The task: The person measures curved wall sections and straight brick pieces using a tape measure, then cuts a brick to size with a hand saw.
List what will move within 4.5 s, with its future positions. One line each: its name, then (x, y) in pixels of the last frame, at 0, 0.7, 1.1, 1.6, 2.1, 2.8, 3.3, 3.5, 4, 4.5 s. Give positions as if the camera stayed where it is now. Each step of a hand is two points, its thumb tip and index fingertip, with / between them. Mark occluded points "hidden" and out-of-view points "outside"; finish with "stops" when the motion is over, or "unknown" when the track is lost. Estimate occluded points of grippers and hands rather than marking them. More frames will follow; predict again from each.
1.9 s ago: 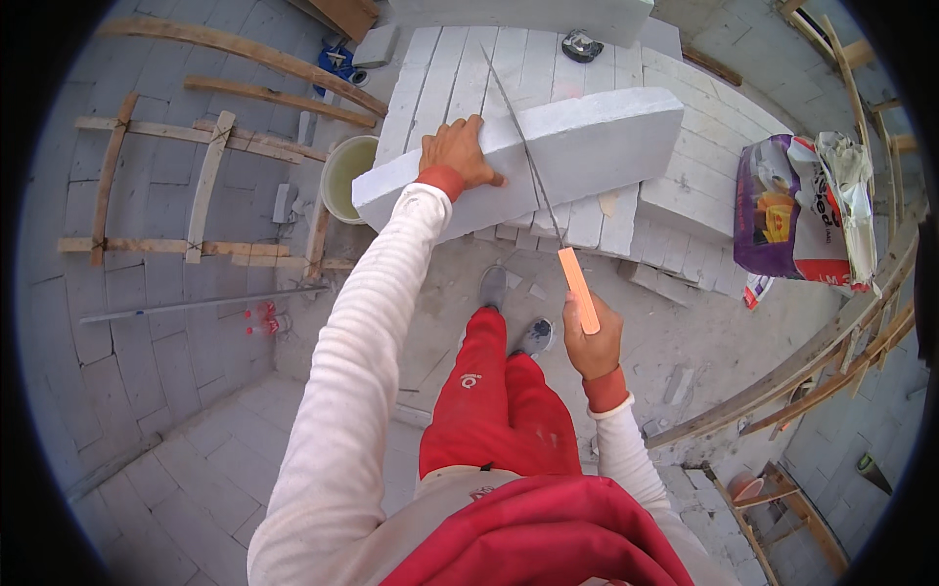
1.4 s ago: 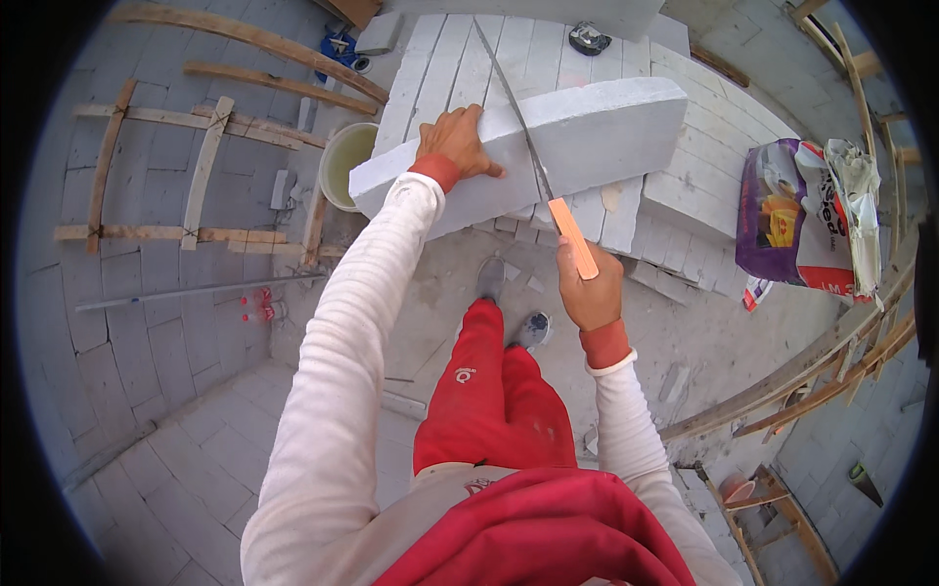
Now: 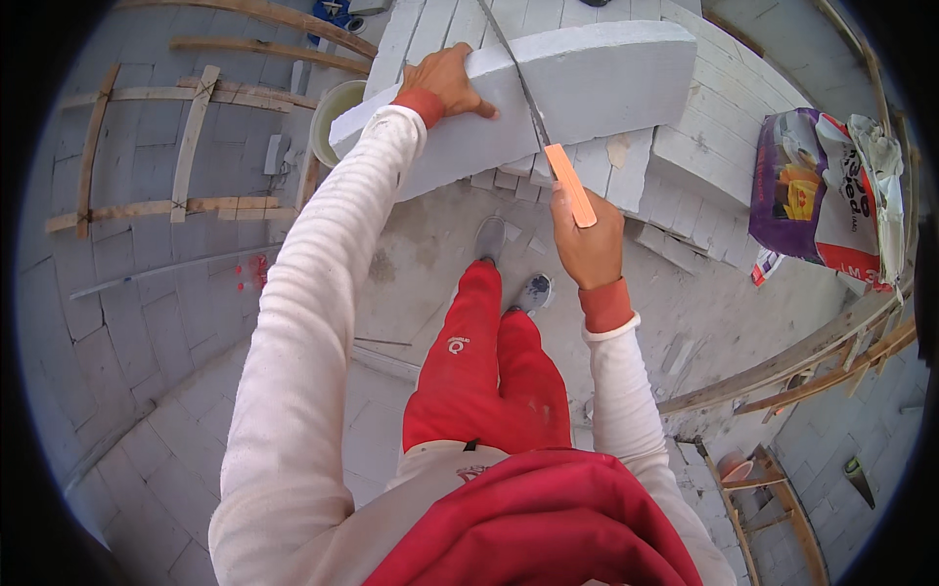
hand saw with orange handle: (549, 145) (585, 277) (567, 216) (574, 234) (570, 236) (529, 125) (537, 124) (547, 60) (539, 52) (546, 52)
white lightweight brick: (531, 100) (527, 103) (528, 102) (527, 102) (529, 106) (524, 100) (517, 94) (519, 91) (592, 51) (592, 51)
short white brick piece: hidden hidden hidden hidden hidden hidden hidden hidden (413, 139) (429, 165)
left hand: (495, 111)/(473, 55) (478, 109)/(458, 56) (478, 107)/(457, 57) (475, 101)/(457, 55) (477, 101)/(463, 57) (474, 83)/(456, 61) (378, 161)/(389, 172) (391, 159)/(398, 163) (356, 176)/(363, 179) (370, 189)/(399, 195)
right hand: (566, 201)/(575, 224) (593, 331)/(592, 326) (576, 272)/(579, 281) (583, 293)/(584, 301) (578, 297)/(578, 303) (535, 166)/(542, 183) (552, 183)/(560, 199) (564, 168)/(571, 185) (556, 133)/(571, 150) (568, 224)/(586, 204)

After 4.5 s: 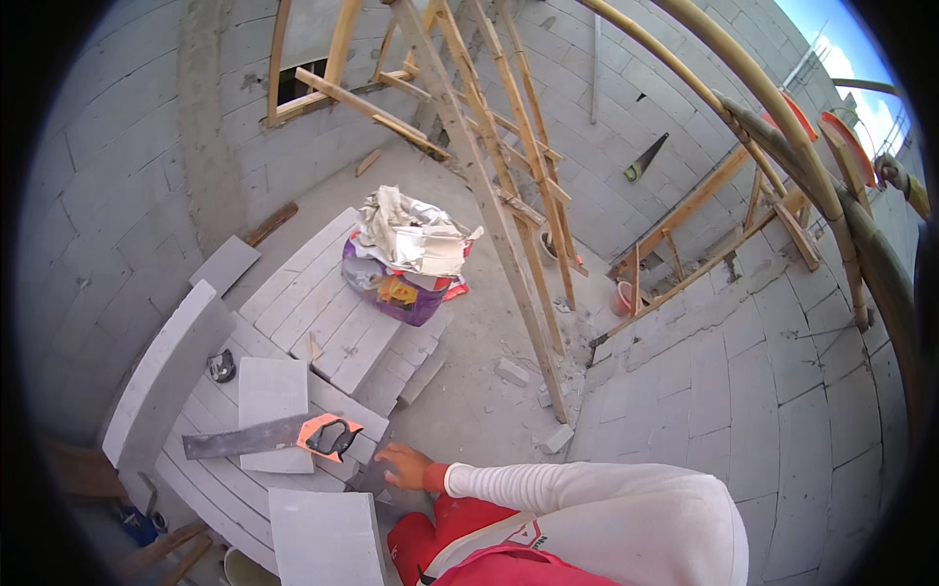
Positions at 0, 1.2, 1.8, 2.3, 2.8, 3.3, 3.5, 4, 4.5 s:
black tape measure with green tape: (222, 366) (222, 366) (222, 366) (222, 366) (226, 357) (260, 472) (284, 521) outside outside
short white brick piece: (326, 539) (856, 204) hidden hidden hidden hidden hidden hidden hidden
left hand: (333, 579)/(340, 565) (884, 226)/(857, 199) (590, 433)/(580, 408) (291, 584)/(290, 582) outside (486, 585)/outside outside outside outside
right hand: (393, 472)/(382, 456) (575, 510)/(572, 509) (545, 499)/(545, 498) (437, 393)/(436, 391) (243, 366)/(235, 337) unknown

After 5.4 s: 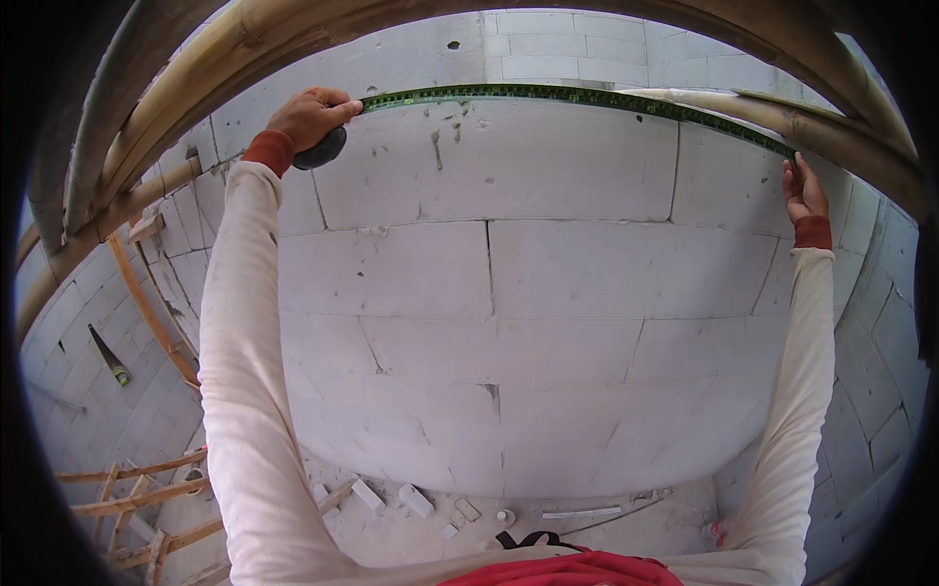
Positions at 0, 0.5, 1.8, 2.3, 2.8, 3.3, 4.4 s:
black tape measure with green tape: (320, 146) (341, 123) (321, 123) (317, 129) (322, 126) (326, 119) (331, 118)
left hand: (359, 104)/(348, 119) (361, 81)/(348, 88) (333, 98)/(319, 104) stops
right hand: (797, 155)/(795, 157) (782, 132)/(782, 133) (757, 120)/(759, 123) stops

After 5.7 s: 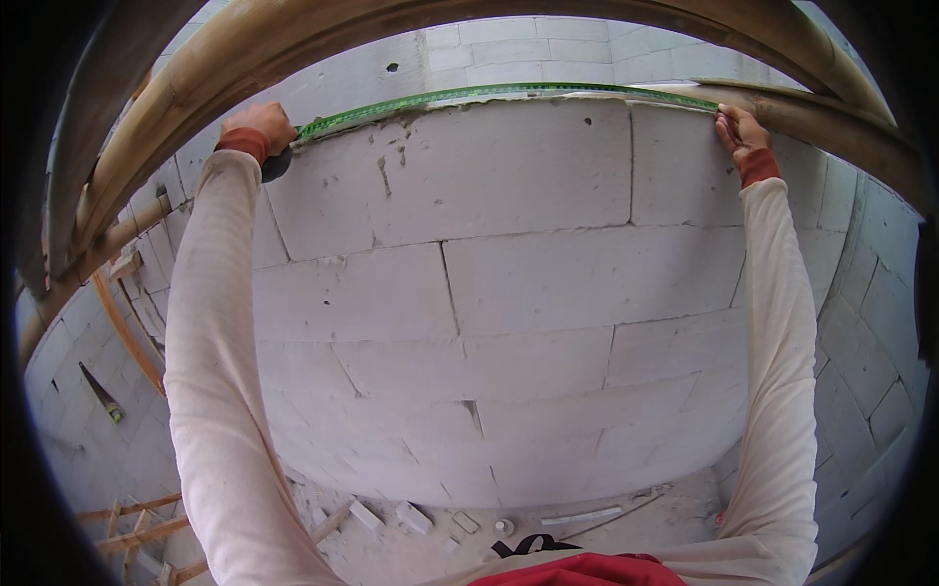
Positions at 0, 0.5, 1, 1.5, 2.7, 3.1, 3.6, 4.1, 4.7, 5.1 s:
black tape measure with green tape: (274, 164) (315, 469) outside hidden hidden outside outside outside outside outside
left hand: (285, 131)/(277, 133) (328, 435)/(329, 449) outside unknown
right hand: (723, 103)/(724, 106) (741, 181)/(735, 181) (438, 321)/(435, 326) unknown

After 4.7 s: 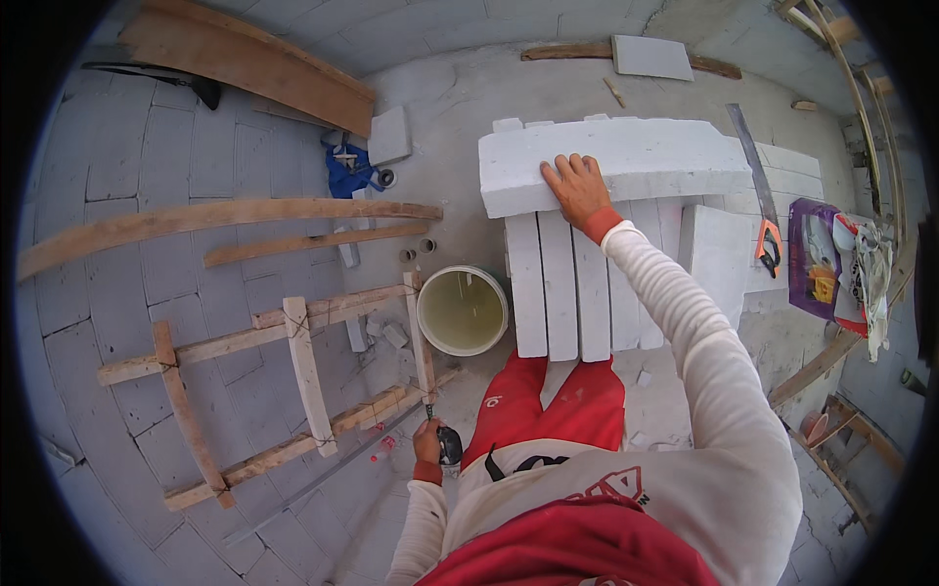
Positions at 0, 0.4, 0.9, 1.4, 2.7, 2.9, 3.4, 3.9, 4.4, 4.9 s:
black tape measure with green tape: (448, 444) (438, 433) (443, 413) (438, 394) (432, 334) (437, 336) (447, 345) (467, 393) (415, 369) (430, 367)
long white lightweight brick: (613, 161) (616, 176) (613, 219) (579, 257) (567, 250) (558, 251) (551, 263) stops
left hand: (434, 416)/(442, 425) (426, 404)/(433, 413) (430, 382)/(439, 388) (422, 365)/(432, 367) (426, 302)/(436, 304) (434, 302)/(440, 307) (438, 317)/(444, 324) (487, 365)/(489, 376) (440, 345)/(438, 357) (451, 345)/(452, 351)
right hand: (568, 184)/(550, 164) (572, 209)/(556, 189) (576, 264)/(551, 248) (520, 313)/(502, 301) (508, 313)/(492, 297) (517, 321)/(503, 305) (529, 324)/(526, 309) (507, 348)/(506, 347) (670, 246)/(672, 245) (674, 245)/(674, 243)

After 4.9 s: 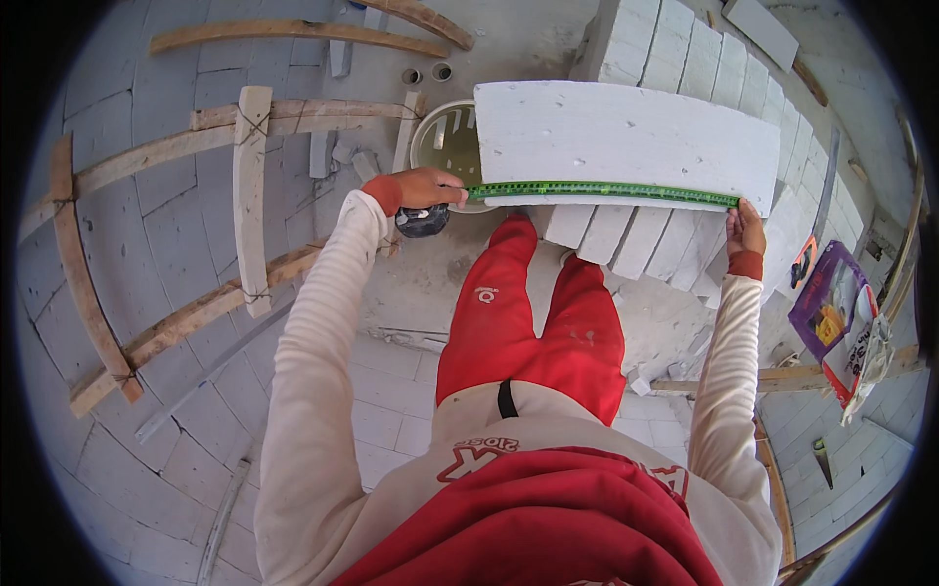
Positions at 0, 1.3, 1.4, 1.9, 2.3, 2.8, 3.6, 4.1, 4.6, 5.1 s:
black tape measure with green tape: (421, 220) (441, 214) (440, 215) (442, 215) (433, 216) (431, 212) (431, 135) (431, 133) (419, 134) (564, 269)
left hand: (466, 198)/(459, 205) (480, 199)/(473, 212) (479, 199)/(472, 211) (480, 199)/(473, 210) (471, 199)/(463, 211) (470, 194)/(462, 204) (472, 115)/(461, 127) (473, 115)/(461, 128) (459, 119)/(449, 132) (621, 242)/(591, 225)
right hand: (742, 200)/(740, 197) (736, 208)/(734, 203) (735, 207)/(733, 202) (733, 210)/(732, 205) (729, 197)/(730, 197) (732, 195)/(733, 195) (744, 136)/(741, 136) (745, 138)/(741, 137) (731, 138)/(729, 138) (728, 261)/(721, 259)

